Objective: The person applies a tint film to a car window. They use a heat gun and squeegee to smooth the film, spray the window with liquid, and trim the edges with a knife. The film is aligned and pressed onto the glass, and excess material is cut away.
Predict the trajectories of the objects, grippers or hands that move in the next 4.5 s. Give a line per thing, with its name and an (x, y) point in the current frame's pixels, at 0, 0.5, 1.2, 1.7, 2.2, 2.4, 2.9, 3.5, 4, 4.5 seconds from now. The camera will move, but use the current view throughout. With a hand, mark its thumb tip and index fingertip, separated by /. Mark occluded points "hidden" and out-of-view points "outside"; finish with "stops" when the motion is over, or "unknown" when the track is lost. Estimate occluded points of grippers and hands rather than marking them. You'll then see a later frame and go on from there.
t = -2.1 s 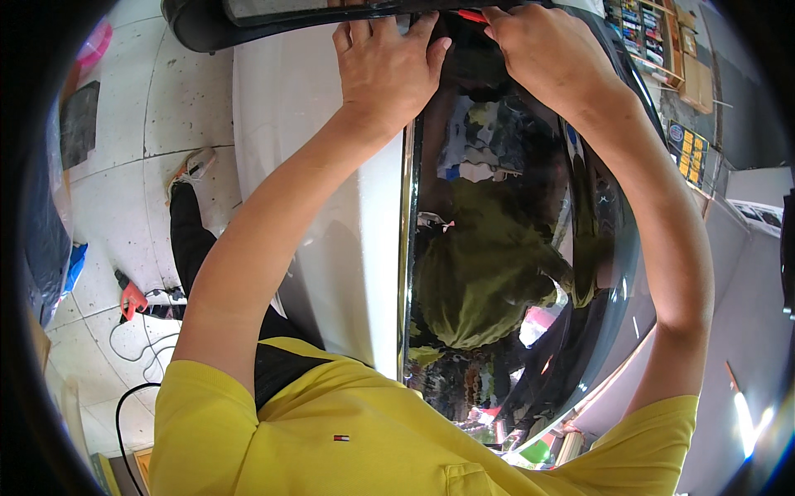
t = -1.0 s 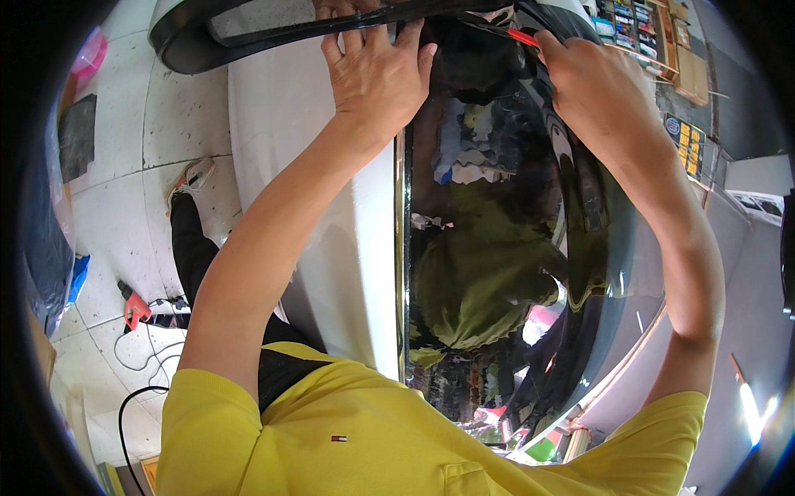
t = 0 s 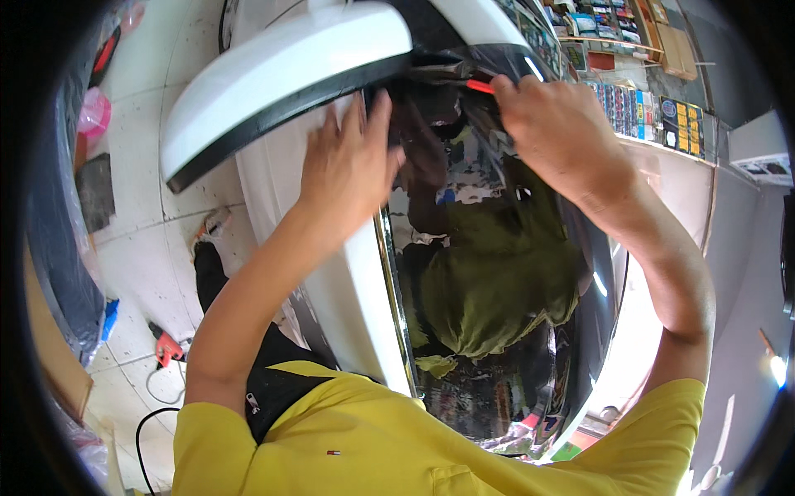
red utility knife: (479, 86) (481, 86) (478, 85) (479, 84) (495, 88) (503, 89) (534, 95) (583, 100) (605, 41) (569, 109)
small triangular tint film piece: hidden hidden hidden hidden hidden hidden hidden hidden (480, 76) (497, 61)
left hand: (401, 138)/(396, 110) (484, 67)/(481, 35) (449, 68)/(446, 58) (448, 67)/(441, 60) (447, 70)/(435, 60) (444, 70)/(435, 60) (445, 64)/(440, 53) (434, 67)/(434, 54) (413, 69)/(413, 59) (477, 63)/(506, 27)
right hand: (514, 105)/(515, 100) (519, 122)/(519, 123) (519, 103)/(520, 100) (518, 101)/(519, 95) (536, 102)/(528, 88) (545, 104)/(538, 94) (581, 117)/(571, 106) (620, 120)/(609, 91) (628, 81)/(630, 51) (554, 117)/(544, 113)

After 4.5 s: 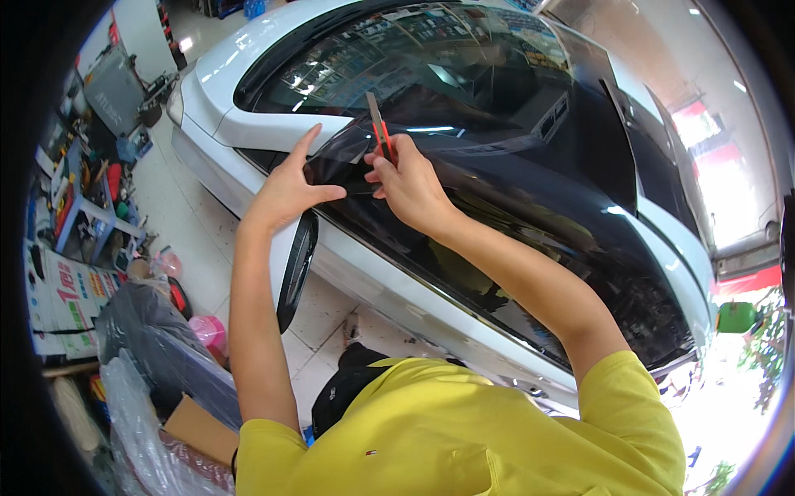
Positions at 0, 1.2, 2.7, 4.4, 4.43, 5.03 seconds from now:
red utility knife: (384, 136) (471, 299) (640, 368) (537, 275) (536, 271) (508, 109)
large dark tint film sheet: (522, 236) (522, 236) (561, 274) (499, 266) (499, 268) (501, 228)
small triangular tint film piece: (338, 161) (340, 302) hidden (287, 331) stops
left hand: (329, 181)/(323, 138) (363, 330)/(361, 310) (331, 195)/(315, 182) (362, 235)/(332, 228) (360, 235)/(331, 228) (347, 219)/(342, 220)
right hand: (376, 159)/(379, 154) (462, 311)/(464, 305) (638, 360)/(643, 356) (491, 251)/(484, 243) (491, 248)/(484, 239) (474, 138)/(476, 116)

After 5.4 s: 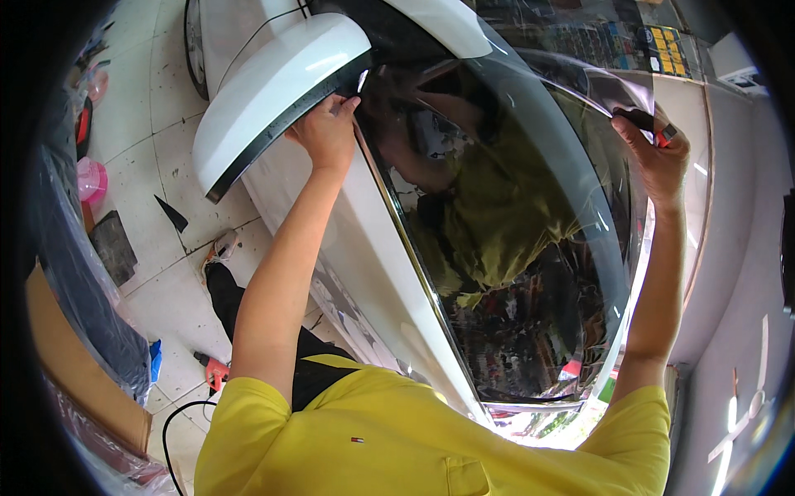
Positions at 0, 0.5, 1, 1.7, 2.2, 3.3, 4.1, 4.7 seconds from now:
red utility knife: (662, 138) (661, 133) (658, 129) (661, 127) (660, 125) (655, 127) (492, 396) (478, 403)
large dark tint film sheet: (515, 205) (517, 205) (513, 200) (512, 200) (511, 196) (519, 212) (525, 324) (531, 355)
left hand: (355, 100)/(347, 107) (355, 98)/(346, 105) (354, 99)/(345, 107) (353, 97)/(346, 106) (354, 98)/(345, 107) (414, 137)/(402, 96) (514, 374)/(519, 380) (554, 397)/(554, 404)
right hand: (615, 121)/(619, 114) (614, 117)/(619, 110) (614, 115)/(618, 108) (615, 114)/(618, 103) (614, 112)/(617, 103) (638, 118)/(638, 116) (495, 396)/(502, 397) (483, 399)/(481, 398)

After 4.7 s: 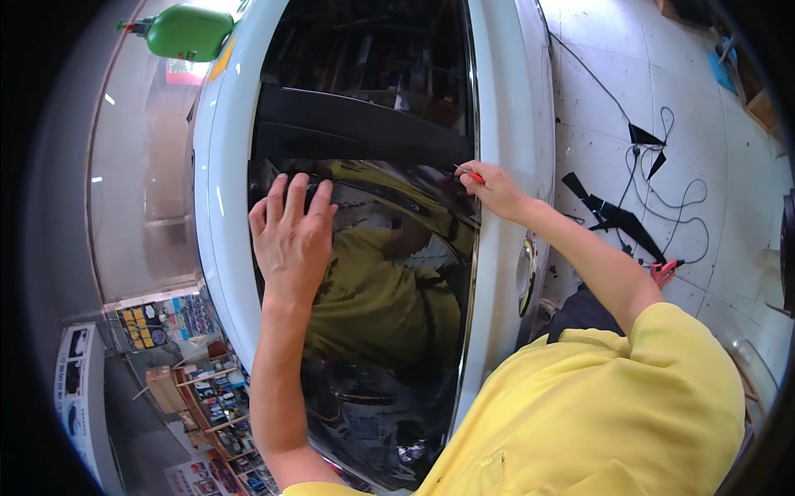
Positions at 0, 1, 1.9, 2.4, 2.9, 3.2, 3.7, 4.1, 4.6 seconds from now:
red utility knife: (473, 176) (466, 333) (376, 189) (317, 175) (315, 176) (312, 175) (311, 176) (344, 185) (407, 206)
large dark tint film sheet: (366, 298) (353, 344) (360, 293) stops
left hand: (326, 209)/(324, 181) (372, 315)/(383, 299) (272, 194)/(276, 173) (269, 194)/(274, 174) (267, 195)/(275, 173) (267, 195)/(275, 174) (265, 193)/(276, 173) (262, 193)/(274, 172) (257, 191)/(265, 172)
right hand: (461, 183)/(462, 175) (458, 306)/(463, 299) (379, 204)/(391, 212) (339, 195)/(338, 183) (335, 192)/(331, 172) (332, 191)/(327, 169) (342, 201)/(329, 173) (375, 209)/(363, 183) (429, 227)/(422, 205)

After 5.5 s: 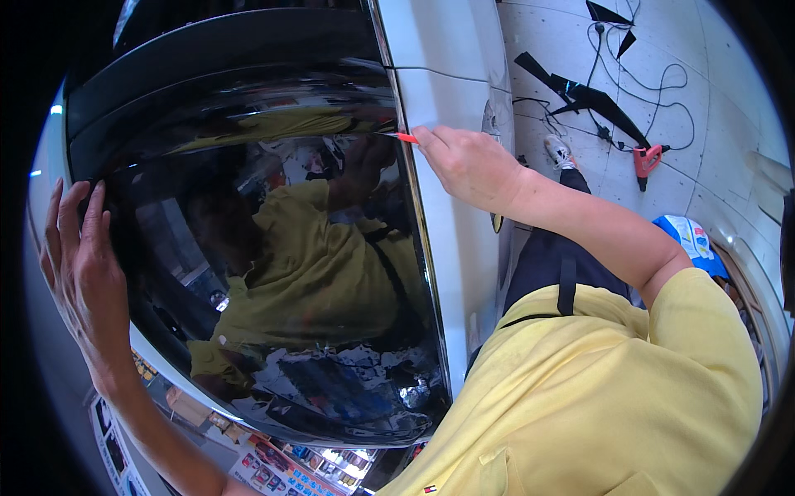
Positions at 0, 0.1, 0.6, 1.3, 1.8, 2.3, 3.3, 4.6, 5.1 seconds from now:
red utility knife: (406, 138) (412, 138) (419, 135) (54, 190) (70, 212) (59, 228) (57, 211) (70, 197) (68, 195)
long narrow tint film strip: hidden hidden hidden (229, 79) (229, 79) (289, 161) (247, 131) (227, 110) (229, 109)
left hand: (94, 224)/(93, 191) (94, 224)/(93, 191) (124, 235)/(107, 206) (428, 275)/(413, 253) (160, 46)/(172, 25) (152, 163)/(125, 131) (106, 159)/(101, 140) (95, 158)/(86, 132) (94, 154)/(88, 125)
right hand: (429, 153)/(421, 134) (435, 154)/(429, 137) (453, 152)/(454, 144) (71, 213)/(68, 172) (74, 208)/(71, 194) (67, 218)/(67, 189) (61, 203)/(54, 182) (48, 205)/(56, 226) (46, 199)/(56, 222)

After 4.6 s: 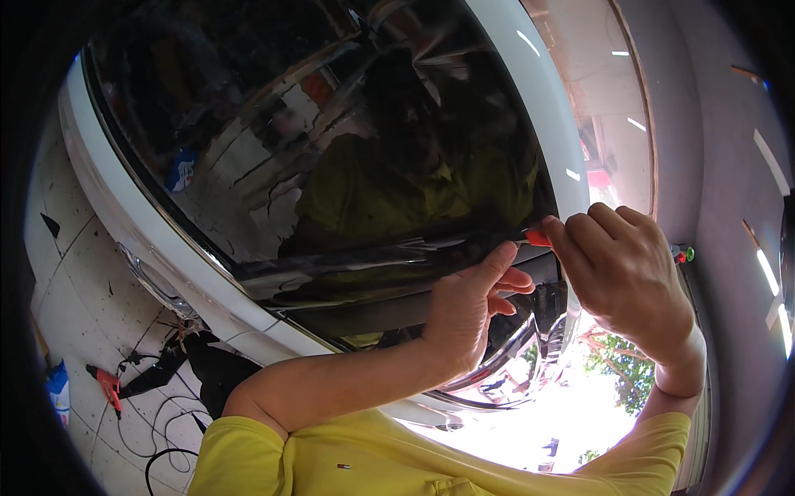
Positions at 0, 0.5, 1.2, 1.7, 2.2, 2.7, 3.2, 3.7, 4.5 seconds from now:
red utility knife: (537, 237) (540, 239) (543, 237) (558, 236) (612, 237) (560, 266) (516, 281) (276, 333) (85, 192)
large dark tint film sheet: (311, 130) (311, 130) (311, 130) (311, 130) (311, 130) (311, 130) (311, 130) (235, 27) outside
long narrow tint film strip: (379, 267) (378, 265) (379, 264) (388, 259) (392, 283) (115, 324) hidden hidden hidden
left hand: (505, 247)/(516, 266) (506, 250)/(516, 264) (507, 251)/(516, 260) (504, 254)/(511, 261) (495, 299)/(502, 306) (131, 392)/(124, 395) (69, 193)/(74, 180) unknown
right hand: (568, 243)/(563, 223) (570, 250)/(563, 226) (575, 249)/(568, 224) (586, 246)/(580, 221) (630, 249)/(640, 237) (536, 258)/(524, 251) (503, 243)/(521, 239) (274, 311)/(277, 302) (84, 170)/(90, 165)

